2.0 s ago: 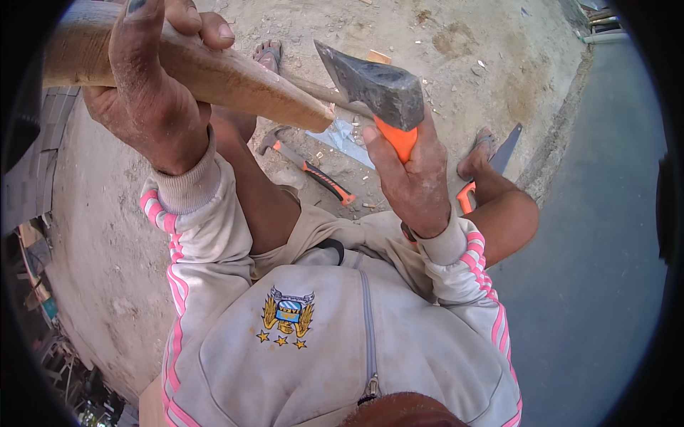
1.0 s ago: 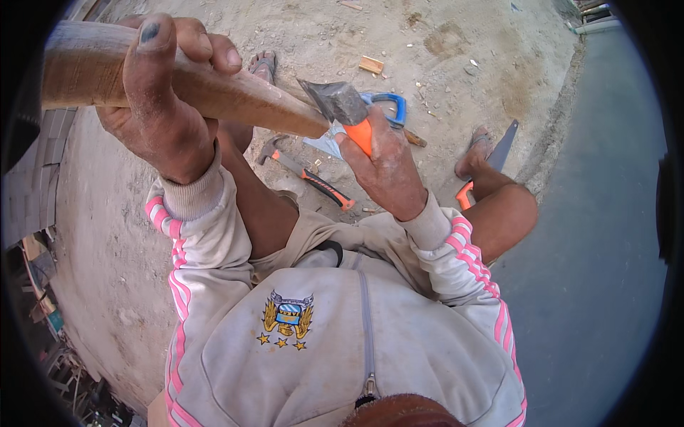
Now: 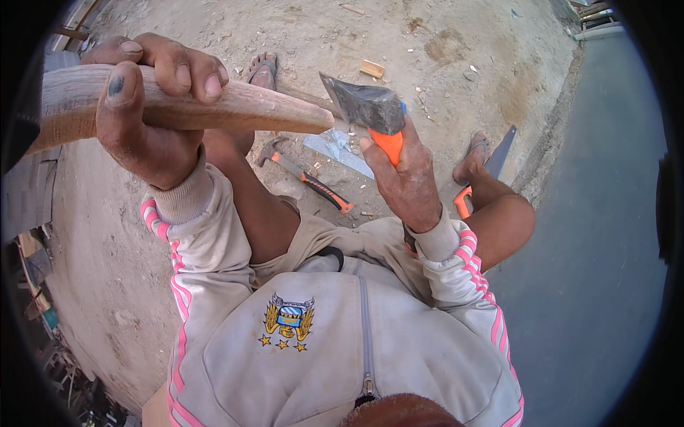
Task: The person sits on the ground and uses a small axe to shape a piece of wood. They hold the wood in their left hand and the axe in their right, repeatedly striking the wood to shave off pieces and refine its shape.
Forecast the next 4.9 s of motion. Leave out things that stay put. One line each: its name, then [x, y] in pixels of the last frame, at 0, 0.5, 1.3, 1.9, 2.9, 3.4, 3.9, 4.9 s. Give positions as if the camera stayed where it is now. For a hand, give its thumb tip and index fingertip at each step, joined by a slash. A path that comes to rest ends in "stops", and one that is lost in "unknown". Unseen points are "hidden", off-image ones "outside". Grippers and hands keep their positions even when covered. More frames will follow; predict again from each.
small axe with orange and black handle: [385, 133] [419, 145] [387, 135] [374, 137] [369, 134] [362, 130] [373, 129] [378, 129]
long wooden handle with metal spade blade: [192, 105] [208, 104] [188, 106] [194, 114] [184, 94] [184, 95] [203, 103] [204, 101]
left hand: [113, 96]/[136, 46] [115, 109]/[130, 53] [136, 88]/[155, 38] [85, 146]/[102, 69] [129, 62]/[100, 40] [149, 46]/[113, 29] [165, 78]/[138, 39] [142, 67]/[109, 33]
right hand: [364, 153]/[379, 129] [377, 144]/[397, 123] [360, 139]/[380, 124] [364, 149]/[377, 131] [358, 147]/[375, 116] [353, 146]/[365, 127] [356, 146]/[372, 127] [359, 142]/[373, 123]

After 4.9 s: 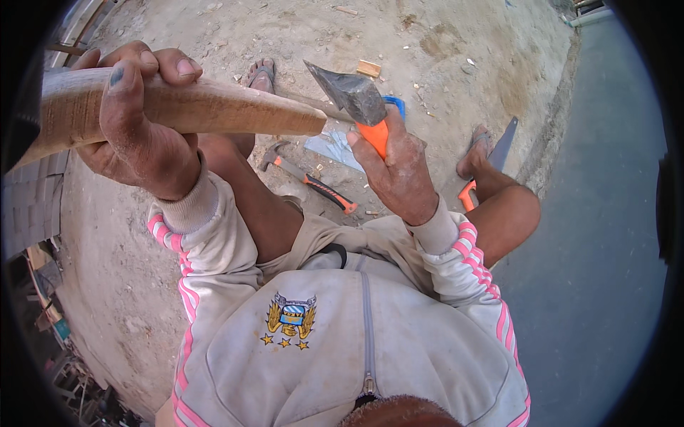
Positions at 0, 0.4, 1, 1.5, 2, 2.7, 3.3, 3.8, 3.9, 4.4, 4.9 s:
small axe with orange and black handle: [371, 125] [378, 134] [376, 121] [415, 132] [371, 130] [355, 128] [410, 129] [373, 138] [351, 132] [350, 126] [390, 141]
long wooden handle with metal spade blade: [192, 106] [182, 101] [197, 96] [208, 101] [185, 110] [194, 104] [201, 97] [190, 107] [179, 111] [169, 104] [180, 105]
left hand: [132, 79]/[102, 50] [140, 52]/[95, 45] [175, 50]/[124, 38] [154, 71]/[110, 41] [123, 84]/[85, 58] [149, 52]/[86, 56] [152, 60]/[95, 55] [128, 86]/[81, 50] [117, 87]/[68, 61] [70, 108]/[79, 49] [124, 72]/[114, 56]
right hand: [352, 138]/[366, 119] [348, 138]/[369, 113] [353, 137]/[372, 122] [372, 134]/[396, 108] [349, 139]/[365, 116] [341, 146]/[354, 120] [368, 133]/[388, 111] [351, 143]/[367, 120] [345, 150]/[357, 131] [334, 141]/[344, 119] [348, 135]/[369, 108]

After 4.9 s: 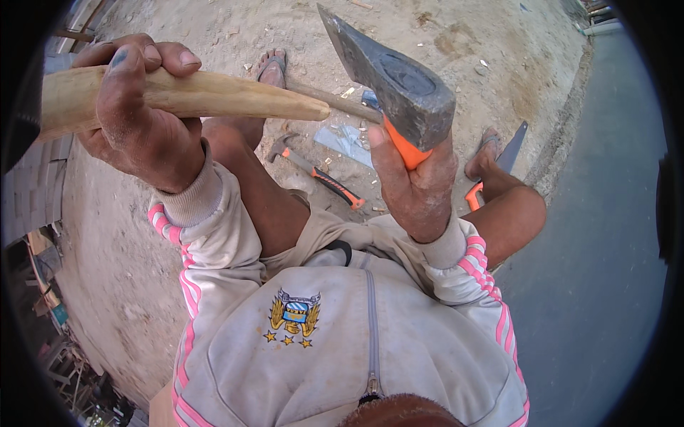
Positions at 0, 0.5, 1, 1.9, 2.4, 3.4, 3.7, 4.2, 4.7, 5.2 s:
small axe with orange and black handle: [408, 141] [388, 131] [362, 119] [392, 122] [414, 136] [368, 115] [391, 114] [376, 120] [376, 124] [367, 123]
long wooden handle with metal spade blade: [192, 94] [200, 93] [203, 96] [197, 99] [190, 106] [185, 112] [188, 106] [163, 116] [188, 111] [195, 100]
left hand: [132, 56]/[122, 40] [125, 63]/[110, 52] [136, 57]/[118, 41] [91, 79]/[101, 58] [80, 110]/[91, 74] [108, 109]/[92, 87] [43, 142]/[59, 120] [81, 107]/[73, 85] [85, 102]/[76, 73] [127, 45]/[110, 54]
right hand: [366, 132]/[389, 105] [358, 128]/[380, 104] [351, 133]/[364, 116] [360, 125]/[382, 101] [365, 128]/[388, 104] [352, 125]/[366, 112] [367, 123]/[382, 102] [364, 135]/[378, 118] [365, 134]/[377, 117] [353, 136]/[367, 120]

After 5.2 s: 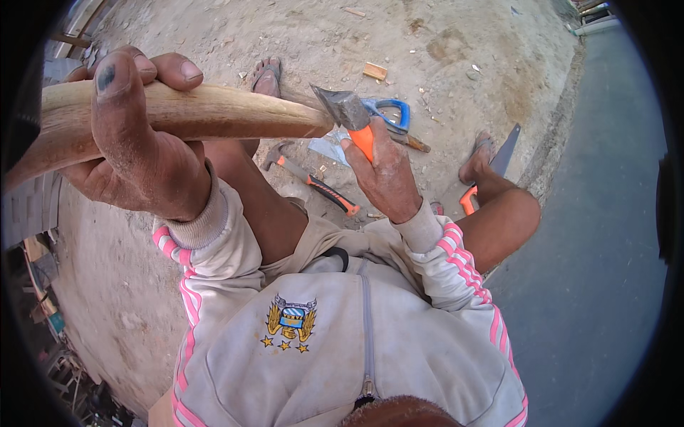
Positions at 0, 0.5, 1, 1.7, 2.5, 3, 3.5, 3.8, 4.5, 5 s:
small axe with orange and black handle: [359, 130] [369, 130] [403, 134] [366, 130] [367, 127] [367, 122] [369, 118] [389, 125] [409, 126] [393, 131]
long wooden handle with metal spade blade: [192, 113] [198, 110] [218, 98] [217, 108] [199, 103] [199, 116] [214, 90] [207, 104] [176, 111] [175, 102]
left hand: [126, 59]/[109, 67] [125, 45]/[107, 61] [166, 20]/[134, 43] [128, 58]/[107, 55] [125, 31]/[70, 56] [106, 80]/[60, 108] [161, 13]/[91, 35] [54, 89]/[64, 88] [105, 63]/[74, 70] [137, 35]/[68, 61]
right hand: [346, 144]/[360, 127] [353, 148]/[369, 130] [369, 133]/[390, 118] [356, 140]/[369, 127] [354, 141]/[367, 131] [350, 134]/[366, 119] [353, 138]/[369, 125] [368, 137]/[382, 120] [375, 134]/[397, 111] [353, 128]/[374, 112]

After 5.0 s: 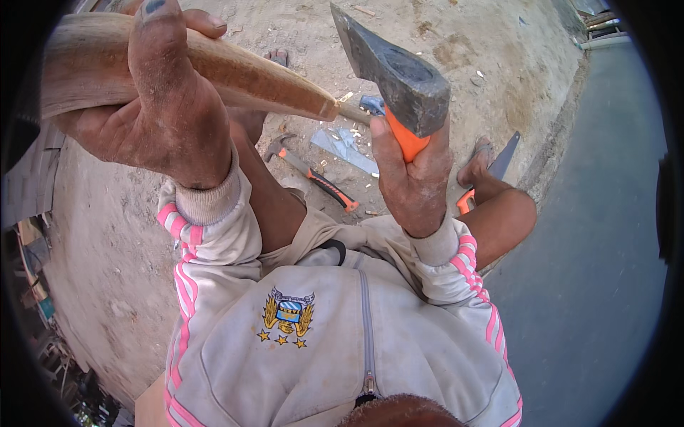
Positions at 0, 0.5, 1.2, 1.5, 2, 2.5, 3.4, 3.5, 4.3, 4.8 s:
small axe with orange and black handle: [408, 128] [394, 127] [409, 127] [390, 124] [404, 116] [395, 124] [375, 100] [367, 102] [467, 122] [502, 203]
long wooden handle with metal spade blade: [208, 69] [214, 64] [220, 58] [209, 58] [204, 65] [175, 86] [172, 204] [173, 209] [214, 163] [217, 160]
left hand: outside/[98, 11] outside/[110, 11] outside/[122, 13] [167, 4]/[103, 23] [168, 20]/[90, 32] [107, 67]/[91, 53] [157, 208]/[163, 187] [159, 212]/[167, 189] [229, 189]/[197, 170] [239, 184]/[203, 172]
right hand: [370, 122]/[391, 108] [369, 125]/[390, 110] [376, 125]/[397, 111] [375, 138]/[390, 124] [383, 127]/[400, 115] [385, 130]/[390, 127] [351, 64]/[356, 39] [340, 68]/[347, 36] [480, 89]/[449, 37] [497, 166]/[461, 174]

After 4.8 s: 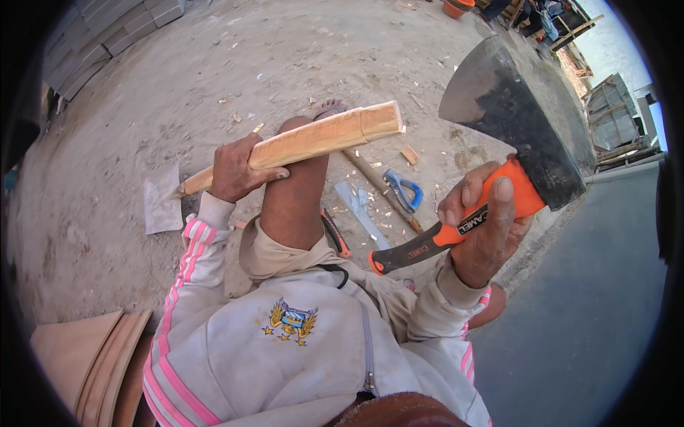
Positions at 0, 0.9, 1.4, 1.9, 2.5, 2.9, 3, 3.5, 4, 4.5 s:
small axe with orange and black handle: [497, 197] [452, 183] [500, 196] [446, 183] [421, 183] [446, 184] [480, 185] [448, 181] [474, 181] [458, 175]
right hand: [497, 175]/[478, 183] [445, 166]/[437, 173] [480, 172]/[472, 180] [434, 166]/[430, 178] [420, 169]/[415, 178] [440, 170]/[434, 176] [460, 171]/[453, 170] [433, 169]/[427, 174] [453, 166]/[445, 169] [457, 163]/[446, 165]

